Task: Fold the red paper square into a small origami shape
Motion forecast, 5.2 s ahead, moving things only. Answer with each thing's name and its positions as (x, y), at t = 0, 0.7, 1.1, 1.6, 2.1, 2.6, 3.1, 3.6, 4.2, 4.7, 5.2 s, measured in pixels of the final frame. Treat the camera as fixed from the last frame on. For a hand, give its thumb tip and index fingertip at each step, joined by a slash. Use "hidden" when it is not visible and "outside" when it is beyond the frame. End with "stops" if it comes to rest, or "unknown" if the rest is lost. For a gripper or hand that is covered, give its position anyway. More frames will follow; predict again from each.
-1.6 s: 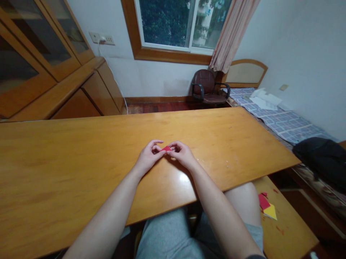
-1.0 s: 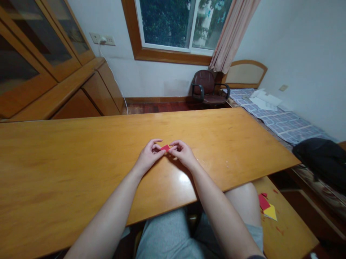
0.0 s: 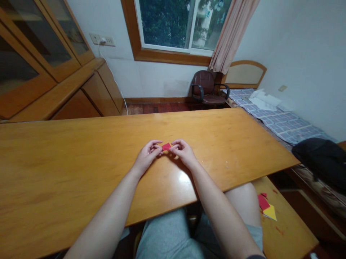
left hand: (162, 149)/(162, 144) (165, 150)/(163, 152) (165, 152)/(164, 152) (165, 150)/(164, 152) (164, 149)/(164, 152) (164, 150)/(162, 154) (164, 149)/(162, 144) (164, 150)/(163, 148) (165, 152)/(164, 151) stops
right hand: (170, 149)/(173, 145) (169, 151)/(171, 148) (168, 150)/(169, 149) (167, 153)/(167, 154) (168, 151)/(167, 153) (167, 153)/(165, 151) (167, 153)/(165, 153) (166, 153)/(164, 152) (168, 150)/(167, 149) stops

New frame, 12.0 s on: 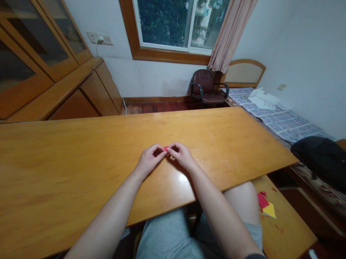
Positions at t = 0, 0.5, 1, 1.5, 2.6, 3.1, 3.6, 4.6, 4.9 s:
right hand: (167, 150)/(168, 151) (169, 149)/(169, 149) (167, 149)/(170, 145) (170, 149)/(170, 144) (169, 149)/(170, 143) (167, 150)/(167, 142) (168, 150)/(167, 143) (168, 150)/(168, 144) (169, 148)/(171, 143)

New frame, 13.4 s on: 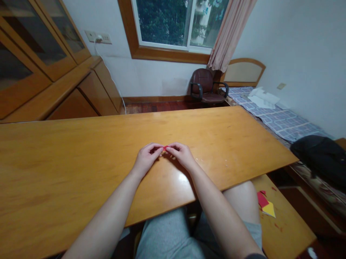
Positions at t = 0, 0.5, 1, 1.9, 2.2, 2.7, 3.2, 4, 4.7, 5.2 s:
left hand: (163, 149)/(164, 148) (164, 150)/(165, 150) (165, 150)/(164, 151) (165, 149)/(162, 151) (165, 149)/(164, 151) (164, 148)/(163, 151) (163, 148)/(162, 150) (165, 150)/(163, 152) (162, 147)/(161, 150) (164, 150)/(163, 156)

